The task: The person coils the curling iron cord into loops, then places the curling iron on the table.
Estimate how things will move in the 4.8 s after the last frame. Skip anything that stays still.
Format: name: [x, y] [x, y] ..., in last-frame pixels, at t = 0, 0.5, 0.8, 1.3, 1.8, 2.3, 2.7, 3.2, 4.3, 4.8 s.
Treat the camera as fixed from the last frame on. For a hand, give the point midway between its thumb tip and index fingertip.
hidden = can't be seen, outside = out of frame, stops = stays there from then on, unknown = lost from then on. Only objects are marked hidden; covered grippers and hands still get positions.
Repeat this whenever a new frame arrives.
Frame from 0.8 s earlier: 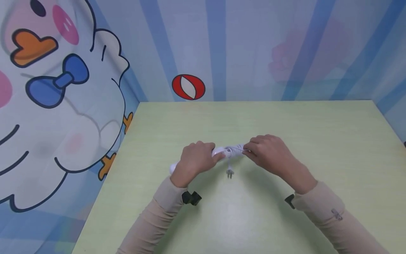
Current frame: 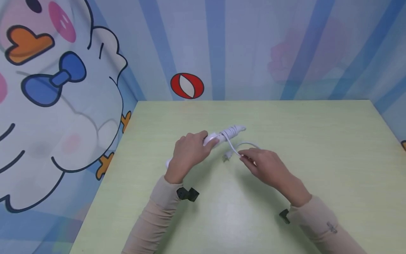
white curling iron with cord: [211, 142] [221, 147] [226, 155] [229, 167] [231, 171] [230, 174] [224, 167] [222, 157] [219, 142] [226, 150]
left hand: [211, 142] [218, 147] [222, 152] [224, 163] [225, 168] [226, 169] [225, 165] [223, 156] [220, 140] [223, 147]
right hand: [237, 156] [237, 160] [238, 157] [239, 156] [240, 151] [243, 147] [243, 148] [240, 148] [234, 153] [235, 154]

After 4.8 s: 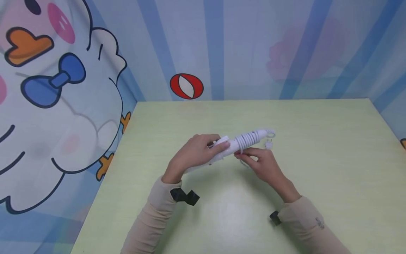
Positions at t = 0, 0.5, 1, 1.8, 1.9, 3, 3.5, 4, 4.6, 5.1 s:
white curling iron with cord: [226, 150] [229, 165] [229, 174] [224, 169] [223, 164] [217, 139] [224, 146] [228, 166] [230, 186] [228, 177]
left hand: [223, 146] [224, 160] [223, 169] [224, 167] [224, 162] [217, 137] [222, 142] [223, 161] [224, 179] [226, 174]
right hand: [235, 153] [239, 153] [238, 151] [242, 145] [243, 145] [240, 153] [239, 153] [235, 157] [235, 153] [242, 149]

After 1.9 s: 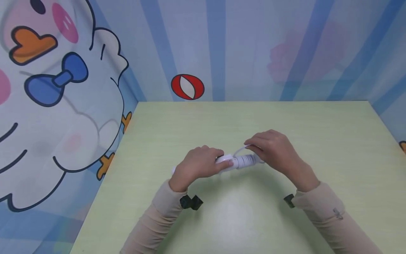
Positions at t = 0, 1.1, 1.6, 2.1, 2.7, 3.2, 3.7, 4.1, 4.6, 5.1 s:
white curling iron with cord: [223, 164] [218, 139] [225, 146] [229, 166] [231, 186] [229, 177] [222, 155] [219, 144] [226, 149] [229, 165]
left hand: [224, 162] [218, 137] [223, 142] [224, 161] [225, 179] [227, 174] [222, 154] [218, 144] [225, 146] [225, 161]
right hand: [244, 145] [241, 154] [240, 153] [236, 157] [236, 154] [242, 149] [244, 147] [240, 156] [236, 161] [238, 164]

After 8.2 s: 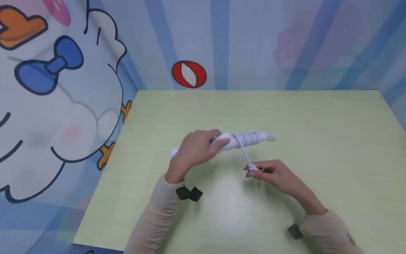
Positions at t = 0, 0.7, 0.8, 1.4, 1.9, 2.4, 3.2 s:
white curling iron with cord: [223, 144] [231, 153] [233, 156] [239, 174] [239, 169] [239, 165] [240, 165]
left hand: [221, 142] [229, 148] [230, 151] [236, 171] [237, 166] [237, 161] [237, 162]
right hand: [244, 169] [242, 159] [244, 156] [248, 163] [248, 157] [248, 153] [248, 152]

